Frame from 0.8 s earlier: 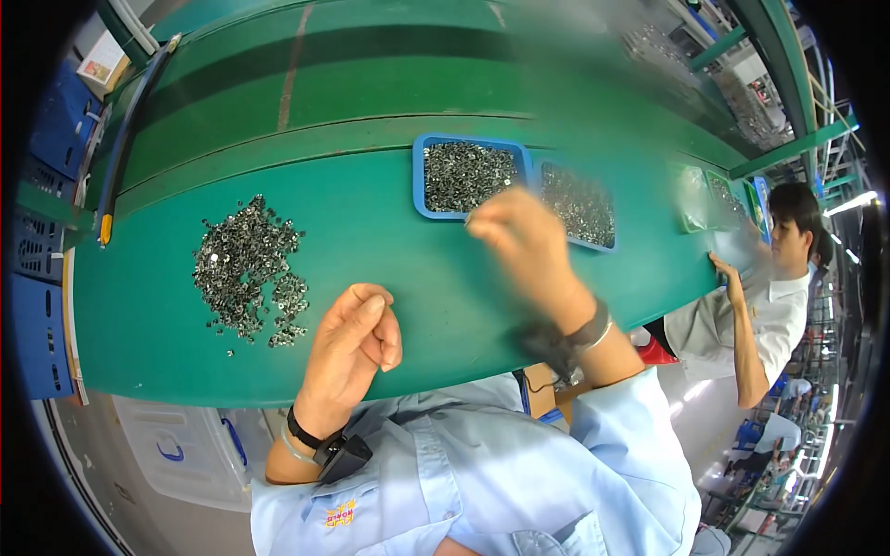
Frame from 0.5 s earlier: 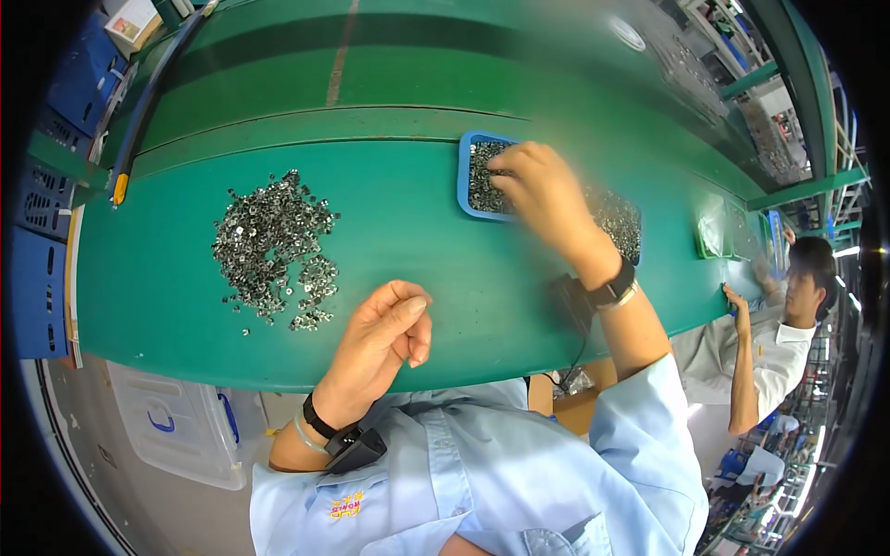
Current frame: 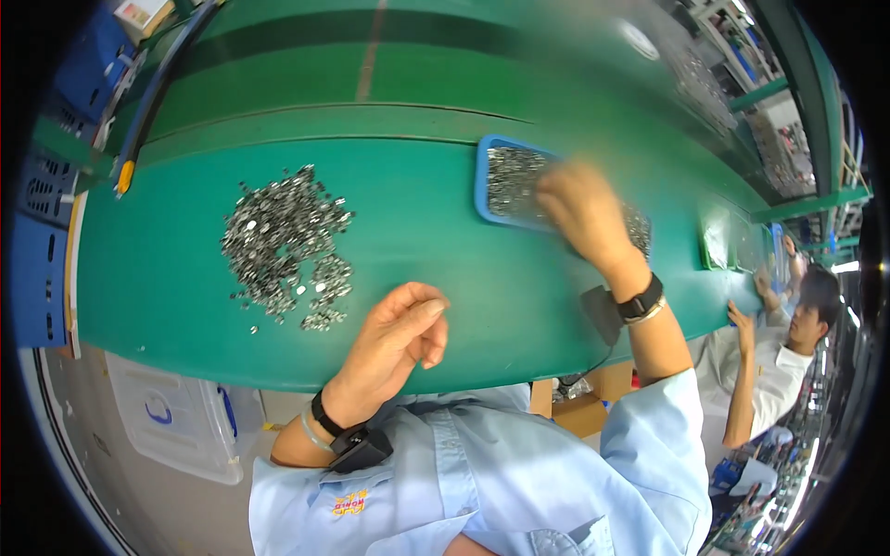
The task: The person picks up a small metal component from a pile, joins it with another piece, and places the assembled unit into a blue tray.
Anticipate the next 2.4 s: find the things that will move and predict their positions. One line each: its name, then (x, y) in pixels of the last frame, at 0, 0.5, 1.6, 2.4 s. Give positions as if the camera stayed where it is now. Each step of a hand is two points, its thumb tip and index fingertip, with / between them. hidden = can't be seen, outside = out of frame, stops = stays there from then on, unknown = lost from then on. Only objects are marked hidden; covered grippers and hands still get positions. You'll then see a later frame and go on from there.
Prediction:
bunch of small dark metal parts: hidden (308, 183) (386, 220) (381, 222)
bunch of small silver metal parts: (330, 284) (330, 284) (418, 293) (421, 295)
left hand: (430, 303)/(439, 305) (393, 304)/(406, 291) (395, 319)/(395, 270) (410, 334)/(409, 295)
right hand: (550, 198)/(549, 186) (320, 160)/(289, 163) (415, 223)/(395, 211) (434, 215)/(433, 200)

